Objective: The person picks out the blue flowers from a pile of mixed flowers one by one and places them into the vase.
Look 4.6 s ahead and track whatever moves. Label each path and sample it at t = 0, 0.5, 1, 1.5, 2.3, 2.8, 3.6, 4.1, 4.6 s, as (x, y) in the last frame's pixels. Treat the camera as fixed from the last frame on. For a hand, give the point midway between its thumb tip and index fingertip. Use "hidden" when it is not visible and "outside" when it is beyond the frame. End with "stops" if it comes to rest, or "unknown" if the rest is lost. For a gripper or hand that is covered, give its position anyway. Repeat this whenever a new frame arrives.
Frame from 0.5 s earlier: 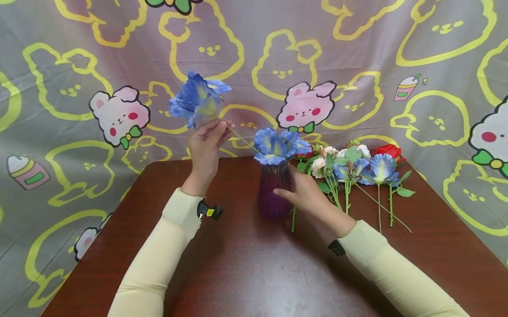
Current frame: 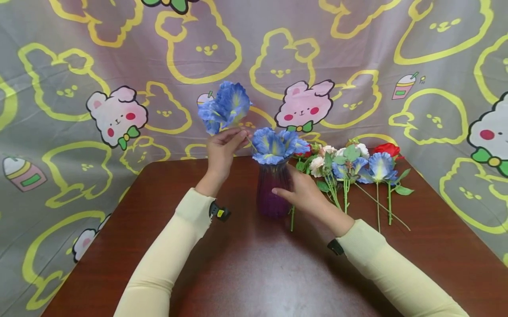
blue iris flower: (227, 113) (238, 116) (247, 118) (255, 120) (258, 122) (256, 124) stops
left hand: (245, 131) (252, 134) (256, 135) (259, 135) (260, 138) (252, 145) (249, 148) (259, 165) (267, 176)

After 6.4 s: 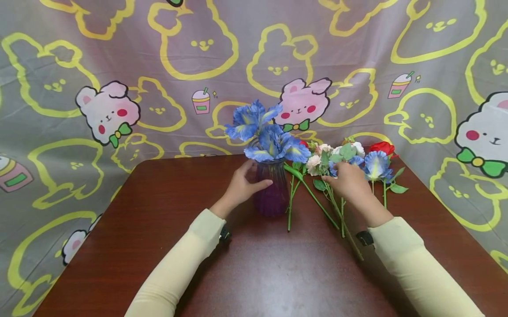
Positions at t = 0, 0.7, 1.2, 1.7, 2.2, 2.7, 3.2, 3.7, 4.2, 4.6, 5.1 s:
white flower sprig with leaves: (345, 158) (345, 164) (345, 163) (346, 160) (342, 153) (320, 152) (312, 159) stops
right hand: (327, 176) (340, 199) (342, 202) (344, 201) (341, 195) (328, 198) (322, 203) (319, 206) (322, 207) (333, 200) (349, 193)

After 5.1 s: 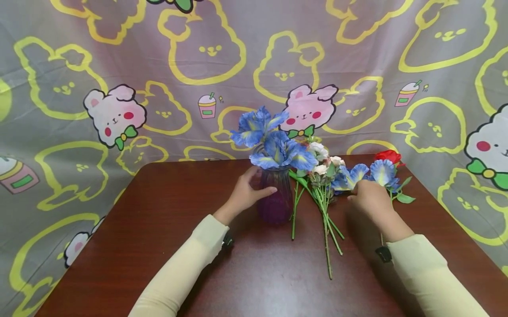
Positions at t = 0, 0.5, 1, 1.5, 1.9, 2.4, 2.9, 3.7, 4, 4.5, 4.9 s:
blue iris flower: (351, 179) (351, 179) (351, 179) (351, 179) (351, 179) (352, 181) (353, 177) (359, 160) (361, 149) (354, 137) (349, 125)
right hand: (355, 201) (373, 204) (378, 214) (381, 217) (383, 217) (385, 216) (389, 214) (389, 201) (383, 193) (367, 183) (353, 175)

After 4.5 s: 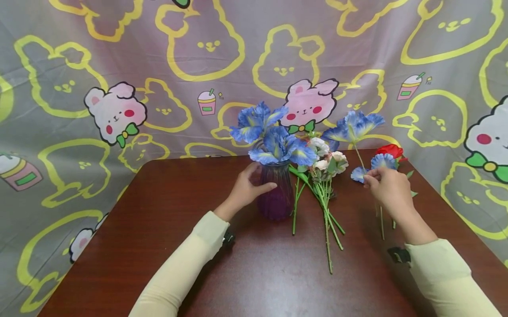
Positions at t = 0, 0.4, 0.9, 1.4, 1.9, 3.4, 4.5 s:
blue iris flower: (353, 132) (347, 120) (329, 111) (309, 109) (288, 114) (234, 147) (230, 145)
left hand: (269, 175) (269, 174) (270, 172) (269, 174) (270, 174) (251, 169) (247, 166)
right hand: (367, 179) (353, 170) (335, 166) (316, 167) (298, 172) (264, 189) (265, 189)

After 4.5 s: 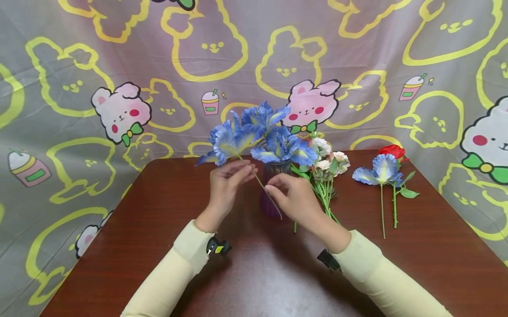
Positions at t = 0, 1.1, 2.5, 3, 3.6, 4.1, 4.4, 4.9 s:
blue iris flower: (233, 144) (197, 118) (174, 105) (194, 114) (216, 117) (234, 123) (242, 125) (241, 128)
left hand: (250, 165) (224, 140) (210, 118) (221, 127) (240, 134) (251, 138) stops
right hand: (268, 187) (289, 176) (284, 177) stops

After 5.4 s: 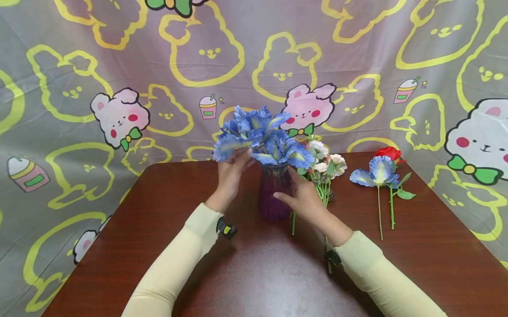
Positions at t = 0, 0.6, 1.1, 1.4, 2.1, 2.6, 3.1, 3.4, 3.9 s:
left hand: (250, 150) (248, 153) (259, 166) (266, 173) (269, 177) stops
right hand: (281, 179) (281, 180) (281, 180) (281, 180) (282, 180) (282, 179) (282, 180) (294, 179) (345, 180)

